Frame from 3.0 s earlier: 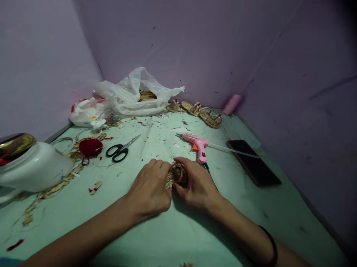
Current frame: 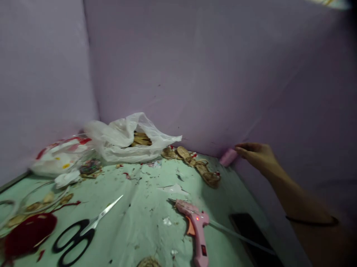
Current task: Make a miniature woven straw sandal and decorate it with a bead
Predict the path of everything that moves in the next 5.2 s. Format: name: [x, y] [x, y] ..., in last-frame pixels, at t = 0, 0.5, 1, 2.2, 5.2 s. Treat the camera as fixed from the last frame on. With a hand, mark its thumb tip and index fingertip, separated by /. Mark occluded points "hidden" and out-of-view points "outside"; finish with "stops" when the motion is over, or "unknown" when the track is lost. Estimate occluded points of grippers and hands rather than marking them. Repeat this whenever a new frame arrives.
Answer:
clear plastic tub of colorful beads: [90, 163] [90, 163] [90, 163] [134, 251] [131, 225]

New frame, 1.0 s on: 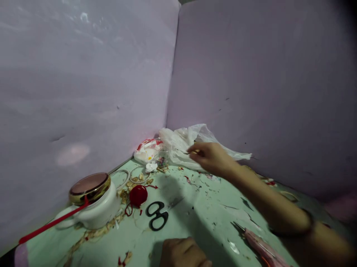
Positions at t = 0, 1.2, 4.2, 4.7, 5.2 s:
clear plastic tub of colorful beads: [162, 158] [205, 254] [198, 231] stops
left hand: [202, 255]/outside [206, 218]/[215, 228] [187, 206]/[190, 206] [185, 206]/[187, 205] [186, 206]/[189, 208]

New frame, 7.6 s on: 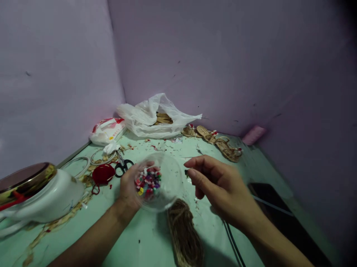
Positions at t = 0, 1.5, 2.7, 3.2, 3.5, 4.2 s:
clear plastic tub of colorful beads: [155, 182] [138, 143] stops
small red bead: [186, 171] hidden hidden hidden [190, 191] [185, 191]
left hand: [139, 162]/[147, 159] [180, 186]/[185, 195] [185, 196]/[187, 196] [198, 190]/[196, 189] [196, 194]/[195, 195] [187, 187]/[185, 195]
right hand: [188, 170]/[186, 168] [189, 195]/[186, 208] unknown

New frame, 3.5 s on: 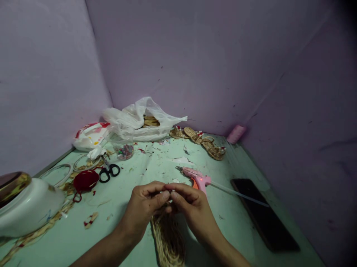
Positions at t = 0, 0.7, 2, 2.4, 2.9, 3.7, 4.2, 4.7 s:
pink hot glue gun: [199, 179] [199, 179] [177, 169] [171, 170] [196, 175] [198, 202] stops
small red bead: [168, 191] [163, 191] [157, 188] [155, 187] [149, 180] [155, 185] stops
left hand: [173, 193]/[174, 195] [164, 187]/[164, 195] [159, 185]/[157, 191] [157, 186]/[155, 192] [150, 180]/[149, 185] [156, 185]/[153, 191] stops
right hand: [169, 193]/[164, 189] [187, 187]/[183, 183] [165, 193]/[169, 180] [158, 188]/[161, 182] [189, 191]/[185, 184] [195, 217]/[188, 211] [195, 218]/[190, 212] [194, 220]/[190, 213]

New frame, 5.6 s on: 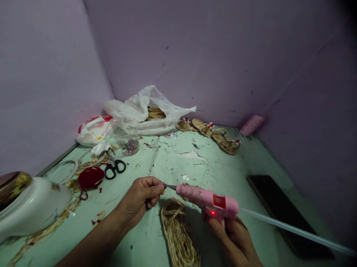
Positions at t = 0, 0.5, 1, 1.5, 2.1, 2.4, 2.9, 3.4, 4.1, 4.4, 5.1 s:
miniature woven straw sandal: [180, 235] [180, 235] [180, 235] [179, 236] [172, 255] [171, 252] [176, 243] [187, 242] [176, 240] stops
pink hot glue gun: [211, 203] [218, 181] [206, 168] stops
small red bead: [165, 185] [162, 184] [158, 179] [166, 189] [176, 201] [179, 208] [183, 216] [185, 235] [180, 211] [180, 213] [182, 215]
left hand: [165, 186]/[162, 192] [163, 184]/[160, 189] [160, 180]/[157, 184] [168, 190]/[164, 194] [176, 204]/[174, 205] [180, 212]/[177, 213] [182, 217]/[180, 221] [181, 233]/[186, 241] [176, 211]/[177, 219] [177, 213]/[176, 221] [169, 218]/[173, 220]
right hand: [210, 222]/[205, 216] [215, 193]/[213, 202] [209, 192]/[207, 183] [185, 213]/[180, 211] [186, 247]/[185, 246] [183, 242]/[181, 239] [191, 234]/[188, 238] [199, 245]/[196, 245] [186, 225]/[181, 215] stops

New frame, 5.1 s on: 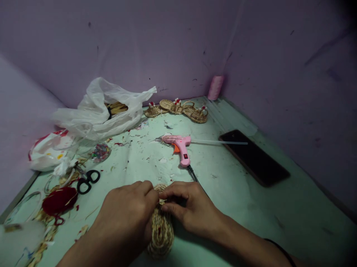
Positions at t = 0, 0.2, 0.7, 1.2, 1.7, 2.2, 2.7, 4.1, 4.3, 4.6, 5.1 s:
miniature woven straw sandal: [160, 222] [159, 222] [152, 228] [138, 237] [138, 238] [144, 234] [145, 234] [130, 206] stops
clear plastic tub of colorful beads: [98, 149] [98, 149] [98, 149] [98, 149] [98, 149] [98, 149] [98, 149] [126, 166] [132, 174] [136, 178] [137, 177]
left hand: [145, 207]/[153, 206] [148, 207]/[156, 204] [151, 206]/[160, 202] [150, 207]/[152, 209] [151, 207]/[152, 210] [151, 206]/[150, 210] [155, 202]/[153, 205] [104, 182]/[100, 187] [110, 191]/[106, 196] [116, 193]/[111, 200] [117, 193]/[114, 195]
right hand: [164, 208]/[155, 202] [165, 208]/[156, 203] [164, 207]/[162, 201] [158, 202]/[148, 199] [162, 203]/[154, 206] [171, 189]/[164, 188] [163, 201]/[157, 203] unknown

